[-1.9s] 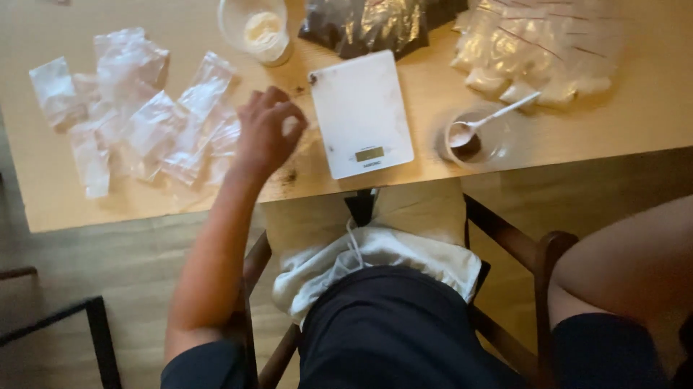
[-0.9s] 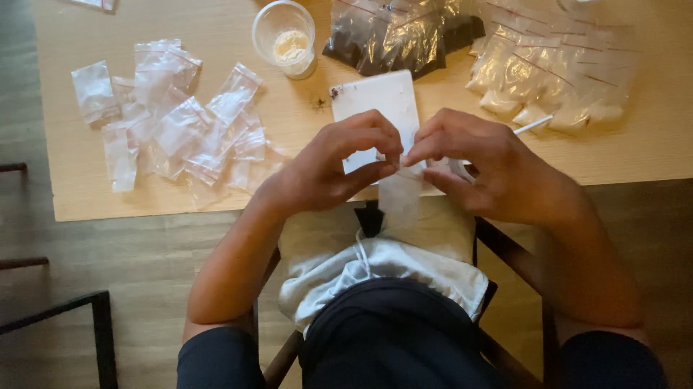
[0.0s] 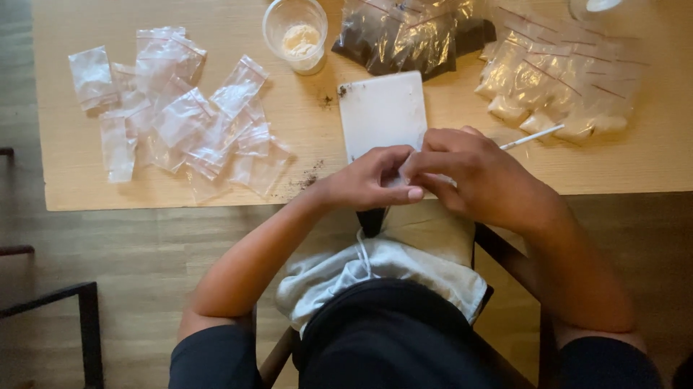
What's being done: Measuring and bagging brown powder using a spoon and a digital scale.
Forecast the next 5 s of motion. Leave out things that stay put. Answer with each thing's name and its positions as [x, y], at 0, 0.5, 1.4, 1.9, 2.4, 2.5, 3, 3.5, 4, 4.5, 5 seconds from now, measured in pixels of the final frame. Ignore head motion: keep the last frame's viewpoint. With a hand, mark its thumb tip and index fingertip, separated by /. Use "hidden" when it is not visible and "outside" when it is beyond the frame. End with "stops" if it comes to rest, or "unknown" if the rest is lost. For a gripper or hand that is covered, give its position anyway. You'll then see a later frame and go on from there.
small clear zip bag: [397, 178] [396, 173] [443, 171] hidden hidden hidden hidden hidden hidden hidden hidden
white plastic spoon: [511, 144] [511, 144] [514, 146] [522, 157] [517, 153] [517, 160] [507, 162] [493, 165] [498, 158] [487, 163] [490, 162]
clear plastic cup of brown powder: [494, 159] [494, 159] [494, 159] [507, 168] [507, 168] [509, 167] [490, 157] [499, 155] [502, 156] [505, 154] [510, 154]
left hand: [421, 192]/[413, 182] [422, 197]/[405, 168] [471, 198]/[447, 154] [487, 203]/[480, 145] [486, 198]/[467, 167] [486, 197]/[465, 165] [481, 190]/[472, 133] [484, 189]/[464, 148] [489, 187]/[478, 129] [490, 186]/[477, 135] [493, 186]/[484, 118]
right hand: [413, 183]/[409, 182] [418, 194]/[401, 190] [514, 144]/[532, 123] [502, 149]/[504, 141] [501, 153]/[515, 128] [501, 158]/[508, 137] [491, 192]/[492, 180] [493, 188]/[486, 181] [497, 186]/[486, 178] [495, 187]/[486, 180] [511, 185]/[494, 176]

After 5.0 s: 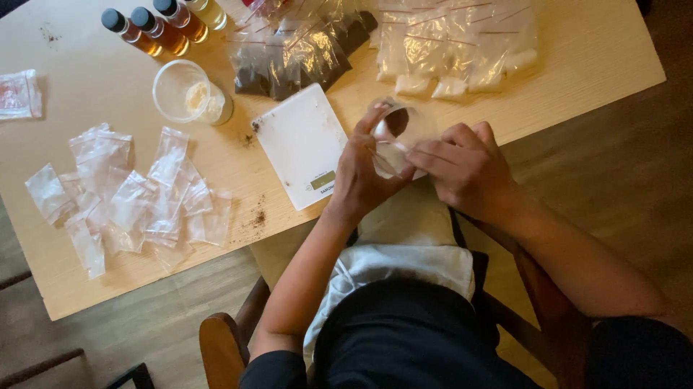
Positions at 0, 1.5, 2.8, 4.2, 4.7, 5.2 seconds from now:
white plastic spoon: [396, 145] [400, 135] [403, 135] [426, 118] [426, 129] [427, 135]
left hand: [418, 164]/[381, 104] [419, 158]/[384, 97] [426, 155]/[391, 95] [438, 159]/[401, 99] [432, 157]/[402, 105] [432, 155]/[401, 116]
right hand: [435, 157]/[412, 155] [421, 150]/[411, 148] [412, 151]/[409, 142] [439, 143]/[435, 130] [441, 141]/[432, 138] [439, 128]/[425, 129]

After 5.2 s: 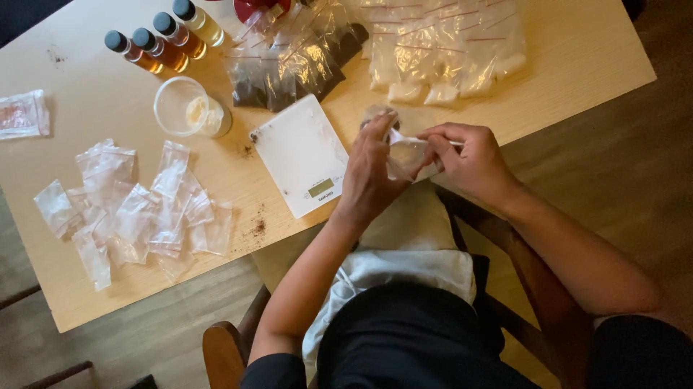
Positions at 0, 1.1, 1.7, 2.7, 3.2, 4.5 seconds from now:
small clear zip bag: hidden hidden [354, 141] [363, 138] [372, 138] [381, 140]
white plastic spoon: [420, 140] [431, 126] [433, 118] [444, 113] [445, 121] [418, 115]
left hand: [426, 160]/[394, 123] [417, 163]/[377, 109] [386, 147]/[353, 108] [377, 154]/[363, 136] [386, 154]/[369, 130] [403, 157]/[382, 129]
right hand: [432, 133]/[419, 134] [445, 116]/[441, 125] [455, 108]/[448, 114] [468, 104]/[458, 109] [468, 113]/[462, 117] [420, 107]/[419, 123]

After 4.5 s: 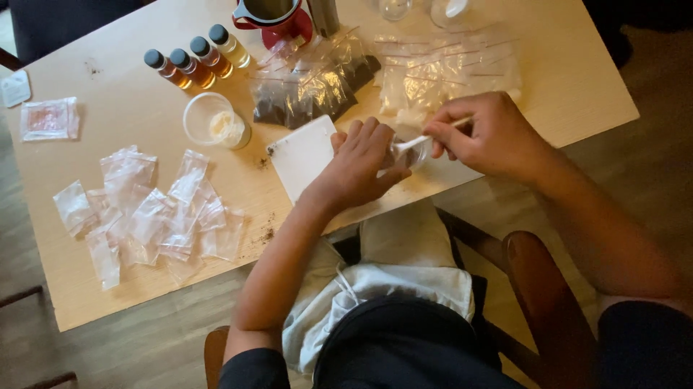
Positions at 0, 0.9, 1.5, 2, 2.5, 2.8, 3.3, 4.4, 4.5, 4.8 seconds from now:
small clear zip bag: [390, 158] [355, 166] [338, 159] [330, 182] hidden hidden hidden hidden hidden hidden
white plastic spoon: [427, 136] [338, 168] [414, 106] [449, 129] [415, 145] [422, 143] [420, 151] [400, 145] [400, 149] [398, 151]
clear plastic cup of brown powder: [410, 152] [410, 152] [410, 152] [410, 152] [405, 151] [405, 146] [396, 155] [393, 147] stops
left hand: [410, 175]/[391, 149] [378, 166]/[357, 141] [361, 166]/[351, 148] [347, 190]/[343, 174] [426, 185]/[380, 130] [427, 160]/[393, 115] [426, 169]/[374, 163] [412, 158]/[377, 167] stops
right hand: [428, 129]/[427, 142] [343, 188]/[350, 177] [484, 70]/[467, 85] [501, 106]/[484, 115] [423, 156]/[419, 154] [429, 154]/[424, 150] [430, 188]/[422, 171] [418, 173]/[410, 170] [418, 174]/[409, 174] [416, 174]/[408, 175]

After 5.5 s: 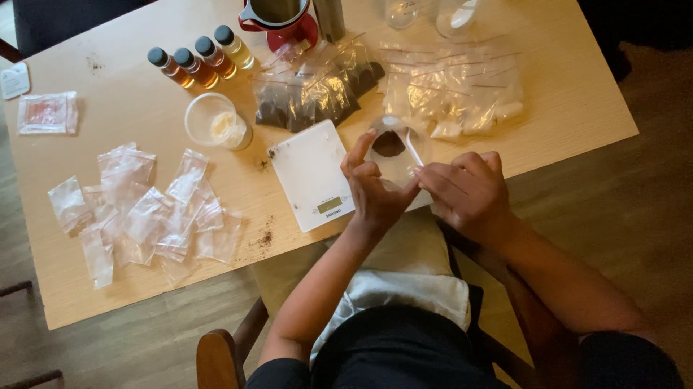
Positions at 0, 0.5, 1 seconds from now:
white plastic spoon: [414, 152] [414, 157] [402, 161]

